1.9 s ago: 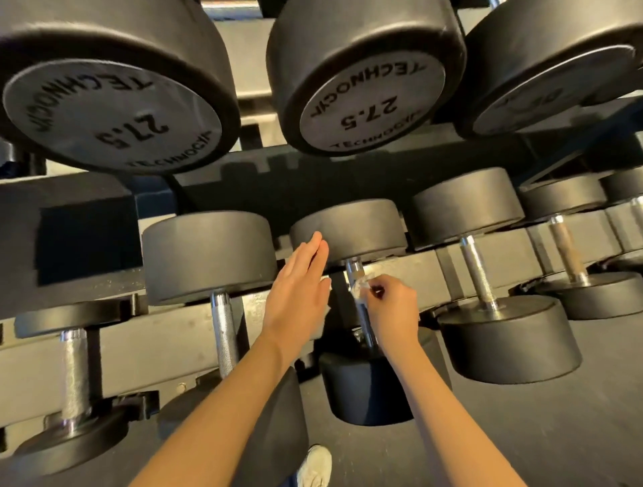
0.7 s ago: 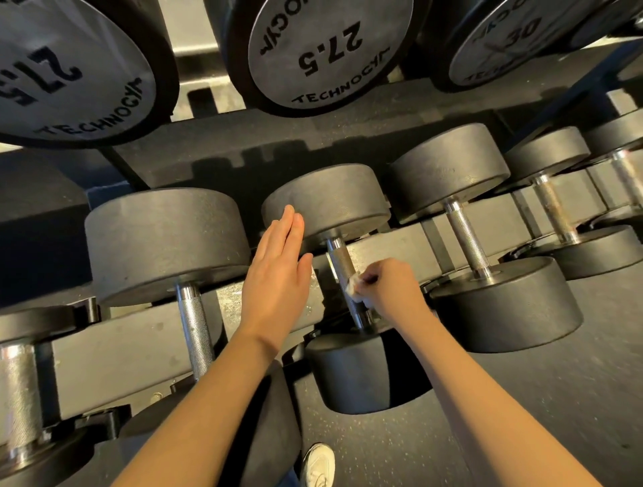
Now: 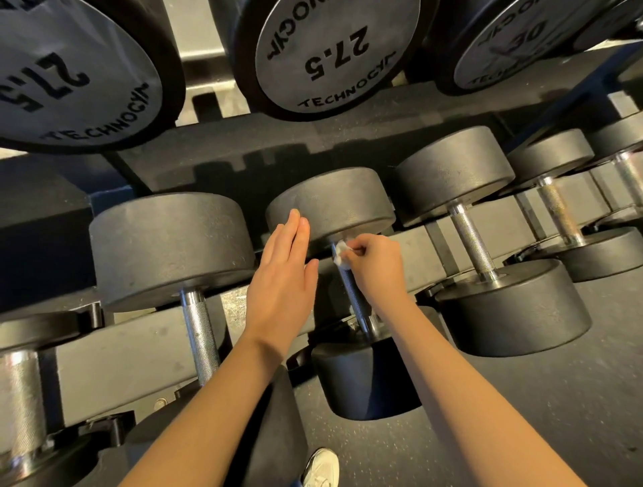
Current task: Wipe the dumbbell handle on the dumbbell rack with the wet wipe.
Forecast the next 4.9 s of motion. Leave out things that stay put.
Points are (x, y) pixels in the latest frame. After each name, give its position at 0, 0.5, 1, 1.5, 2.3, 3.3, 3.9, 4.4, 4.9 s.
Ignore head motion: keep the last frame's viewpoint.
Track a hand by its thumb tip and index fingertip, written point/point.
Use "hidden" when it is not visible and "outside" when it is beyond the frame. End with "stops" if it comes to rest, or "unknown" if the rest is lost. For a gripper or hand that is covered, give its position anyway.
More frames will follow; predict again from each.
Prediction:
crumpled white wet wipe: (342, 254) (339, 253) (341, 254) (343, 254) (359, 296) (355, 287) (356, 288) (358, 299) (356, 286)
right hand: (347, 246)/(348, 248) (346, 247)/(345, 248) (346, 244)/(345, 246) (348, 247)/(347, 248) (364, 291)/(365, 296) (357, 280)/(358, 285) (355, 283)/(359, 286) (360, 300)/(367, 296) (355, 273)/(371, 289)

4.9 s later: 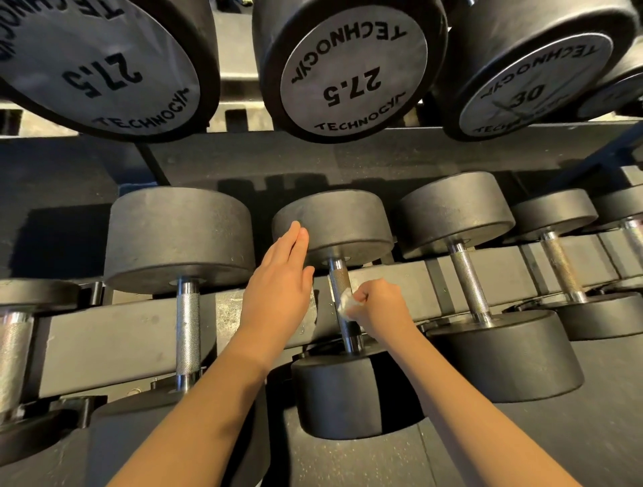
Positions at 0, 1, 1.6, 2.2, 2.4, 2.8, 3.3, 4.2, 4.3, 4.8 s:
crumpled white wet wipe: (347, 303) (337, 286) (343, 281) (340, 275) (342, 290) (339, 282) (344, 304) (342, 310) (344, 315) (342, 308)
right hand: (348, 291)/(360, 309) (339, 285)/(340, 288) (347, 285)/(348, 287) (344, 281)/(352, 295) (348, 290)/(354, 307) (346, 285)/(352, 301) (345, 302)/(353, 313) (343, 297)/(354, 311) (344, 299)/(353, 315) (341, 304)/(349, 312)

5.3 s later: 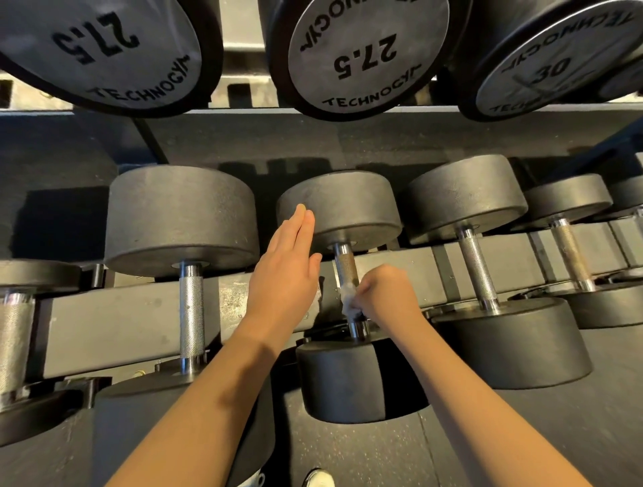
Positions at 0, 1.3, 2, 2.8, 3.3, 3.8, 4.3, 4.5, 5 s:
crumpled white wet wipe: (349, 298) (357, 310) (334, 267) (345, 280) (347, 276) (352, 289) (348, 274) (348, 261) (351, 293)
left hand: (317, 248)/(306, 200) (315, 269)/(317, 234) (331, 266)/(327, 268) (341, 280)/(343, 287) (344, 281)/(348, 267) (345, 284)/(350, 284) (339, 274)/(343, 274) (335, 264)/(338, 265) (346, 291)/(345, 298)
right hand: (351, 297)/(361, 298) (362, 308)/(358, 304) (379, 290)/(378, 281) (383, 286)/(373, 295) (392, 285)/(380, 297) (393, 286)/(385, 309) (393, 289)/(383, 310) (387, 288)/(373, 295) (389, 288)/(375, 293)

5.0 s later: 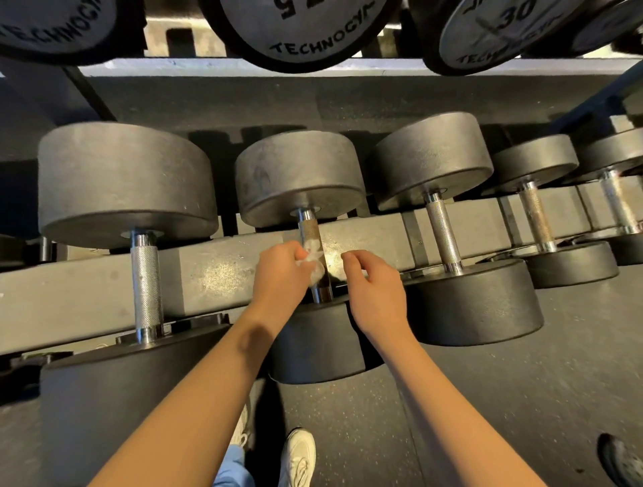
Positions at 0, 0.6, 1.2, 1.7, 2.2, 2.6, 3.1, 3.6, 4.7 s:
crumpled white wet wipe: (313, 260) (313, 270) (325, 240) (316, 226) (311, 227) (307, 223) (309, 230) (319, 256) (315, 258)
left hand: (308, 258)/(307, 265) (315, 269)/(316, 275) (283, 199)/(285, 162) (277, 192)/(286, 162) (280, 193)/(289, 163) (274, 191)/(287, 160) (274, 194)/(286, 158) (323, 261)/(328, 235) (307, 257)/(307, 255)
right hand: (348, 253)/(336, 259) (341, 259)/(332, 251) (331, 245)/(328, 229) (313, 228)/(314, 232) (308, 232)/(316, 235) (305, 221)/(313, 228) (306, 235)/(315, 236) (322, 263)/(321, 251) (347, 256)/(342, 262)

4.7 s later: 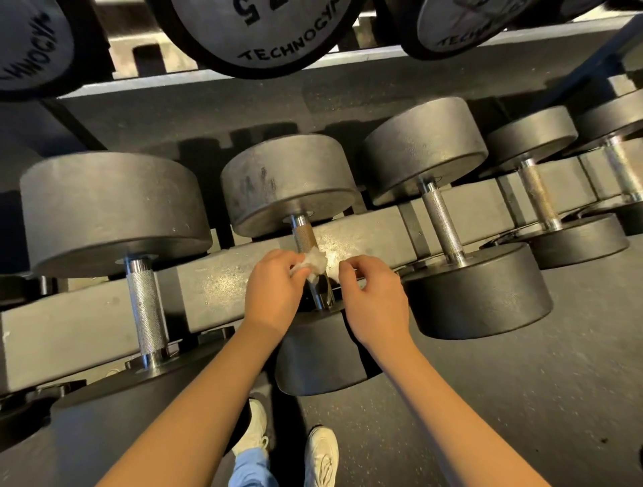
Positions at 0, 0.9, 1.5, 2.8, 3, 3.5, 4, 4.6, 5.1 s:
crumpled white wet wipe: (312, 263) (317, 277) (308, 251) (436, 212) (436, 207) (431, 203) (429, 200) (432, 213) (437, 220)
left hand: (305, 264)/(304, 261) (317, 278)/(309, 287) (308, 249)/(302, 253) (436, 208)/(432, 210) (435, 205)/(429, 207) (433, 201)/(430, 207) (432, 200)/(428, 204) (435, 216)/(430, 225) (436, 220)/(435, 230)
right hand: (343, 261)/(339, 267) (350, 262)/(342, 274) (350, 262)/(341, 268) (479, 236)/(486, 214) (479, 236)/(482, 221) (484, 234)/(481, 222) (484, 247)/(470, 225) (502, 238)/(486, 217) (503, 237)/(484, 218)

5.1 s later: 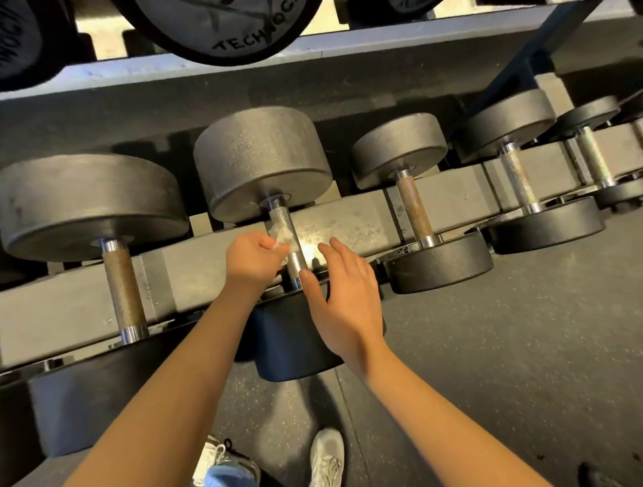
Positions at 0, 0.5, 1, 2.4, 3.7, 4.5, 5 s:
crumpled white wet wipe: (284, 241) (284, 250) (280, 235) (297, 256) (289, 225) (290, 235) (296, 254)
left hand: (284, 241)/(279, 252) (285, 250)/(279, 259) (278, 229)/(279, 233) (296, 258)/(289, 251) (243, 200)/(242, 165) stops
right hand: (304, 268)/(318, 241) (304, 268)/(317, 243) (306, 268)/(314, 244) (306, 268)/(308, 257) (288, 226)/(294, 228) (289, 239)/(298, 247) (297, 258)/(303, 257)

